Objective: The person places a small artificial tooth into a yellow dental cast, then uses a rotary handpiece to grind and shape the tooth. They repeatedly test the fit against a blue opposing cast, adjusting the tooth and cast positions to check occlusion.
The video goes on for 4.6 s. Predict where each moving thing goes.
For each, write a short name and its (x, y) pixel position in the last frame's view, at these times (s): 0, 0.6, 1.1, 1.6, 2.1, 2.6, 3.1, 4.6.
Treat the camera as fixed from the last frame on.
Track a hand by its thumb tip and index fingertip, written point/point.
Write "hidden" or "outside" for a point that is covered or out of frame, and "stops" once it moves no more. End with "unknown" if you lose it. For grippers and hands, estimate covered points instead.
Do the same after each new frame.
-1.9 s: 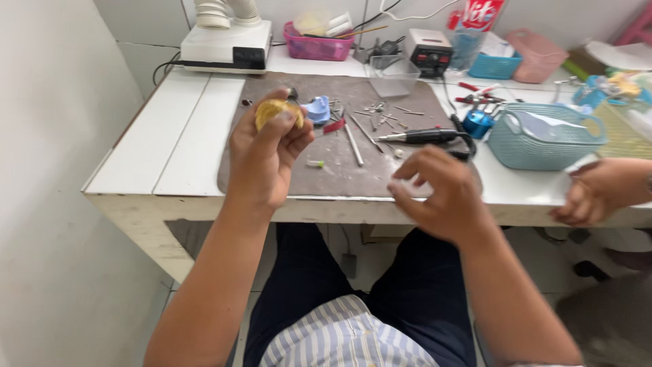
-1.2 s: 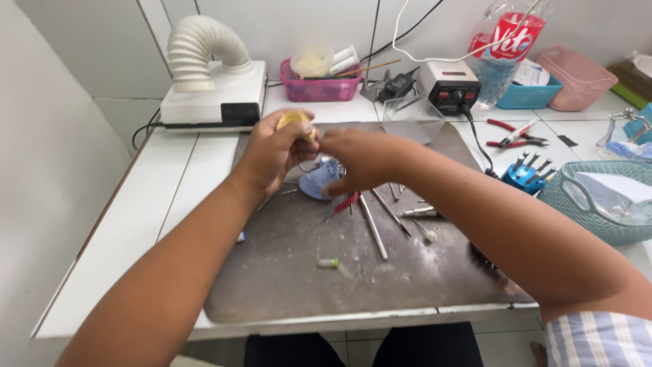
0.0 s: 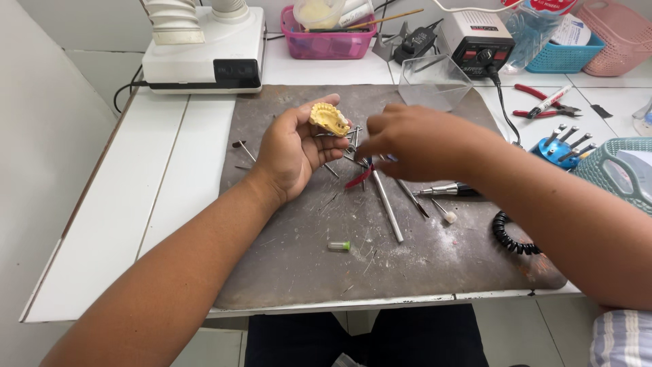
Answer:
yellow dental cast: (329, 118) (369, 145) (384, 169) (388, 182) (380, 178) (381, 162) (396, 177) (397, 177)
red and blue articulating paper strip: (360, 176) (413, 149) (392, 161) (438, 159) (419, 166) (417, 163) (416, 176) (431, 172)
small artificial tooth: hidden hidden (400, 166) (403, 180) (394, 178) (394, 163) (408, 179) (412, 178)
left hand: (304, 109)/(339, 99) (353, 137)/(367, 136) (387, 173)/(383, 150) (392, 190)/(385, 153) (383, 185)/(377, 158) (375, 165)/(377, 153) (392, 185)/(394, 167) (393, 181)/(396, 171)
right hand: (381, 172)/(359, 161) (429, 146)/(417, 146) (417, 166)/(412, 151) (431, 151)/(426, 138) (425, 165)/(426, 153) (430, 158)/(426, 147) (422, 173)/(417, 164) (423, 175)/(415, 166)

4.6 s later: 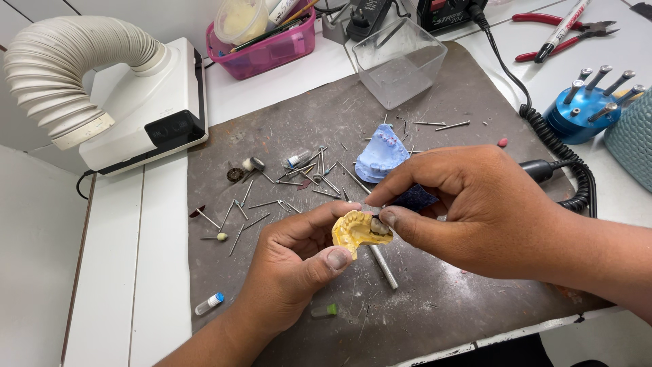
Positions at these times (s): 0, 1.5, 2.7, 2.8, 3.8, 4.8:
yellow dental cast: (359, 231) (341, 239) (345, 239) (346, 239) (326, 239) (338, 215)
blue dental cast: (382, 154) (382, 154) (382, 154) (382, 154) (380, 157) (392, 164)
red and blue articulating paper strip: (410, 199) (363, 245) (370, 231) (371, 231) (351, 245) (356, 217)
left hand: (347, 252)/(361, 213) (337, 265)/(349, 213) (348, 259)/(341, 208) (348, 258)/(340, 207) (328, 266)/(327, 204) (339, 232)/(334, 188)
right hand: (390, 223)/(379, 208) (371, 248)/(365, 209) (367, 255)/(361, 210) (368, 255)/(361, 211) (376, 191)/(355, 139) (411, 154)/(364, 136)

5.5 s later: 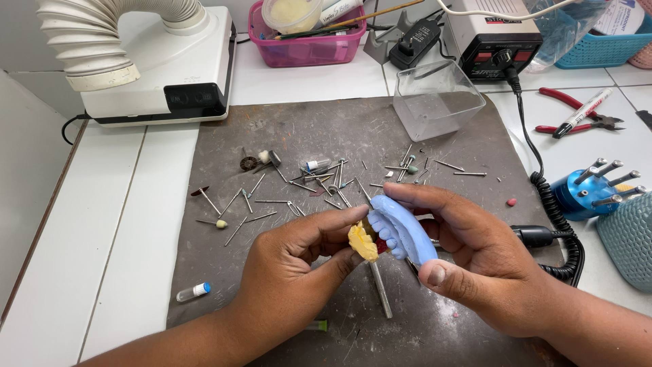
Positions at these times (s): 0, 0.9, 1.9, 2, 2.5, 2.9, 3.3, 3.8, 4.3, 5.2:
yellow dental cast: (363, 242) (368, 249) (389, 293) (386, 297) (371, 288) (378, 276) (388, 317) (350, 252) (363, 261) (373, 262)
blue dental cast: (401, 231) (393, 237) (395, 266) (391, 269) (369, 259) (365, 247) (359, 291) (320, 245) (335, 266) (345, 267)
red and blue articulating paper strip: (381, 246) hidden (338, 294) (350, 291) (420, 273) (386, 304) (354, 343) (331, 283) (351, 297) (369, 300)
small artificial tooth: hidden hidden hidden hidden hidden hidden hidden (335, 260) (351, 274) (363, 279)
left hand: (361, 255)/(366, 212) (357, 254)/(354, 227) (387, 338)/(361, 196) (386, 343)/(360, 198) (376, 319)/(366, 216) (385, 339)/(354, 211) (381, 344)/(370, 237) (367, 283)/(342, 201) (388, 311)/(354, 216) (355, 312)/(363, 218)
right hand: (427, 265)/(389, 190) (421, 284)/(389, 199) (428, 319)/(423, 242) (423, 314)/(412, 238) (394, 299)/(384, 224) (398, 274)/(382, 210) (408, 297)/(389, 240) (381, 305)/(376, 249) (369, 299)/(374, 254) (368, 303)/(382, 260)

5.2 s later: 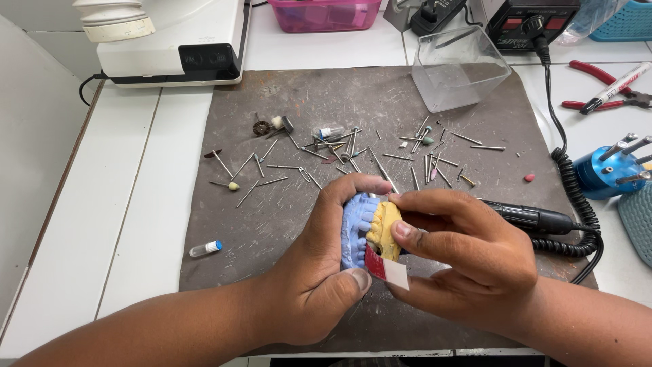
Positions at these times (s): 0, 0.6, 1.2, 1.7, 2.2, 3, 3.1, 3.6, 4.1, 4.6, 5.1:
yellow dental cast: (384, 228) (386, 236) (391, 235) (389, 233) (392, 223) (403, 166) (413, 152) (422, 160) (431, 158) stops
blue dental cast: (357, 228) (356, 235) (361, 232) (359, 230) (360, 228) (350, 200) (346, 192) (331, 187) (326, 185) (311, 172) (311, 172)
red and blue articulating paper strip: (379, 265) (377, 275) (378, 271) (374, 270) (377, 257) (371, 181) (370, 183) (347, 205) (370, 209) stops
small artificial tooth: (373, 248) (372, 255) (374, 252) (371, 251) (374, 238) (378, 219) (381, 217) (397, 207) (396, 206) (406, 234) (391, 246)
left hand: (365, 275)/(376, 184) (358, 283)/(370, 190) (368, 279)/(373, 190) (366, 273)/(371, 186) (368, 272)/(368, 181) (321, 168)/(356, 162) (320, 160)/(354, 157) (342, 168)/(333, 151) (348, 190)/(340, 162) (363, 236)/(365, 219) (376, 253)/(370, 226)
right hand: (377, 269)/(395, 225) (379, 276)/(394, 229) (386, 267)/(396, 227) (382, 266)/(394, 225) (379, 264)/(395, 223) (424, 160)/(399, 149) (444, 143)/(413, 138) (426, 155)/(429, 138) (397, 215)/(396, 198) (421, 243)/(404, 223) (400, 245)/(403, 232)

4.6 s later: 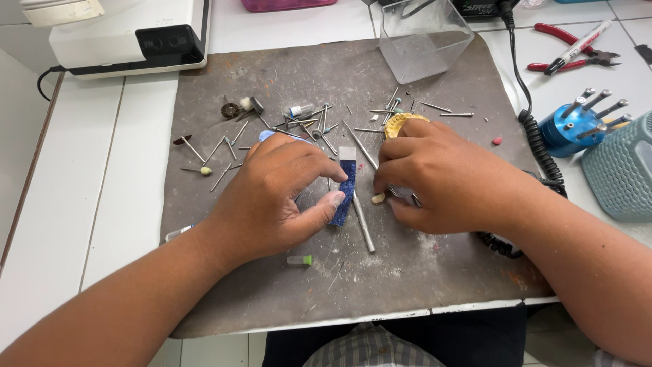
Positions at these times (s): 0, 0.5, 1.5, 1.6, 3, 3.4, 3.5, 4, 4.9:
small artificial tooth: (378, 198) (358, 205) (324, 173) (323, 174) (350, 194) stops
black and silver rotary handpiece: (477, 168) (477, 168) (452, 170) (452, 169) (398, 183) (395, 184) stops
left hand: (335, 201)/(336, 185) (346, 215)/(340, 190) (318, 184)/(323, 174) (317, 182)/(324, 173) (342, 202)/(343, 197) (346, 208)/(345, 199) stops
right hand: (394, 207)/(378, 189) (370, 206)/(370, 193) (468, 191)/(461, 166) (466, 191)/(460, 165) (362, 210)/(409, 188) stops

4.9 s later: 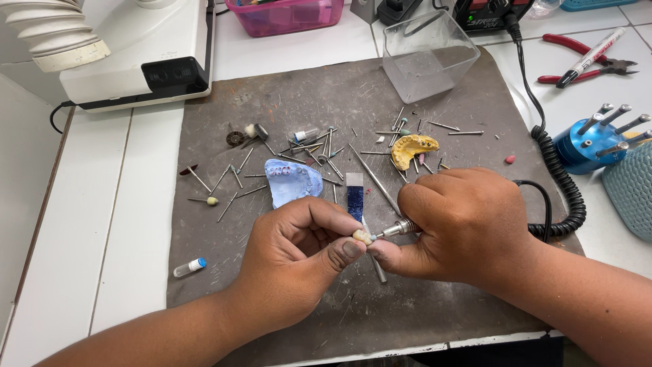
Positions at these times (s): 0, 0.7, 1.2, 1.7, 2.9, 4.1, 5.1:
small artificial tooth: (362, 238) (360, 237) (361, 239) (365, 249) (365, 249) (366, 251) (369, 256)
left hand: (357, 246)/(356, 235) (357, 247)/(355, 237) (357, 247)/(356, 234) (350, 249)/(362, 242) (352, 249)/(358, 242) (357, 256)/(357, 247) (358, 253)/(361, 250)
right hand: (369, 245)/(428, 224) (370, 246)/(429, 224) (370, 245)/(429, 223) (364, 261)/(431, 228) (366, 259)/(433, 228) (366, 260)/(430, 229) (367, 269)/(422, 233)

